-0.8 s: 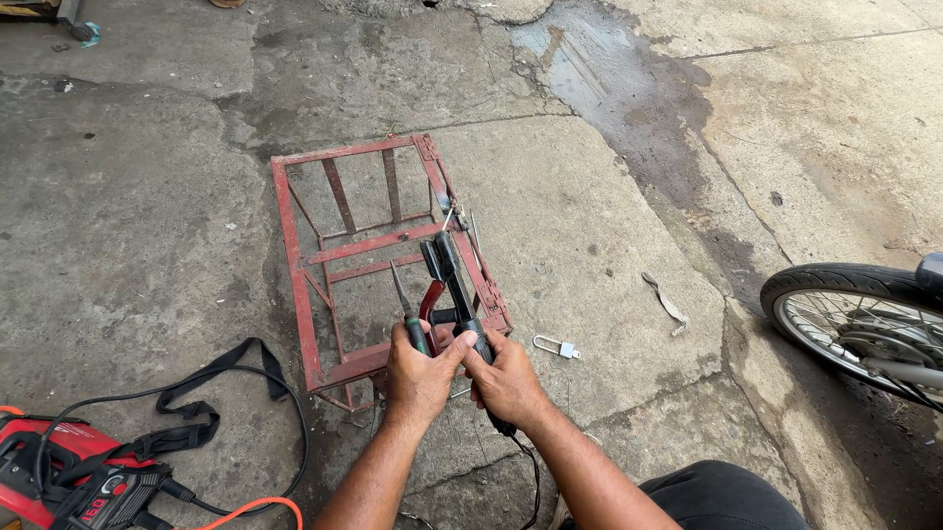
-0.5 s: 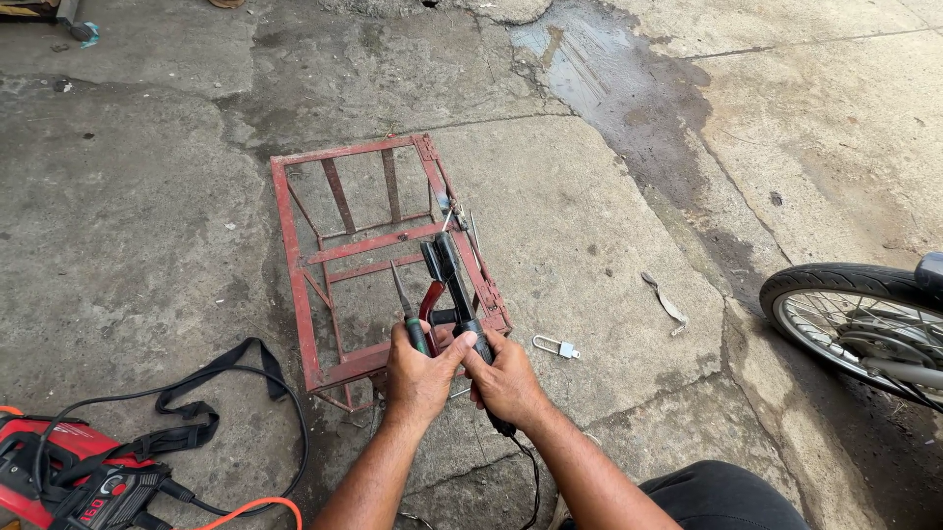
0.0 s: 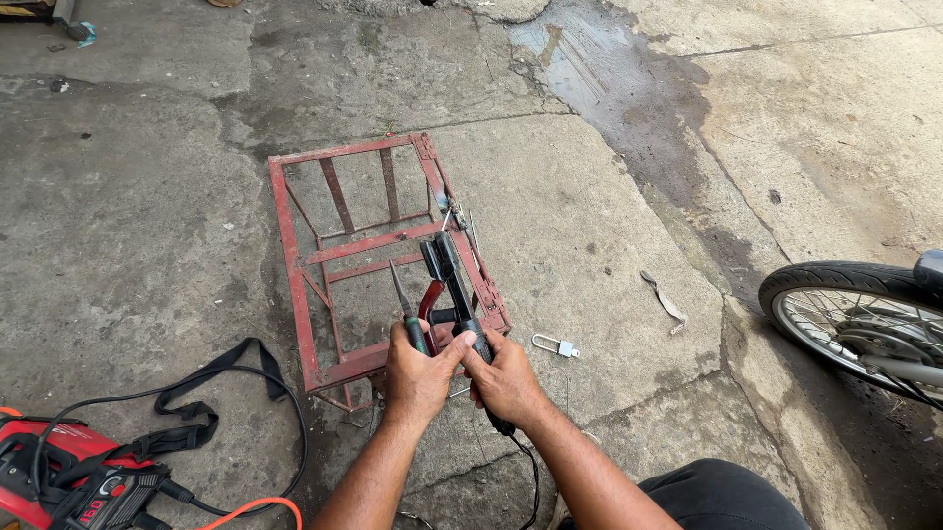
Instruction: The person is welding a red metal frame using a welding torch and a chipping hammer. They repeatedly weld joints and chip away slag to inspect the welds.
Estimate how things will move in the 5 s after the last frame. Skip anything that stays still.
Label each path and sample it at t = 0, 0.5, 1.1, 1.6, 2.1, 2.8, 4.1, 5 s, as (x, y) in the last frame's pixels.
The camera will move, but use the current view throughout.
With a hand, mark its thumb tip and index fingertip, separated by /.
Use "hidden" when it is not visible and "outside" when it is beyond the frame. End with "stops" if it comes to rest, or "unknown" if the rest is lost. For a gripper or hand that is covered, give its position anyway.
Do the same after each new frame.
black and red welding electrode holder: (461, 309) (461, 309) (547, 312) (460, 303) (454, 308) stops
left hand: (467, 336)/(428, 332) (466, 336)/(428, 330) (460, 326)/(439, 322) (450, 322)/(419, 324) (461, 330)/(419, 328) stops
right hand: (457, 344)/(457, 344) (458, 345)/(458, 345) (564, 301)/(527, 307) (458, 349)/(463, 342) (450, 349)/(458, 348) stops

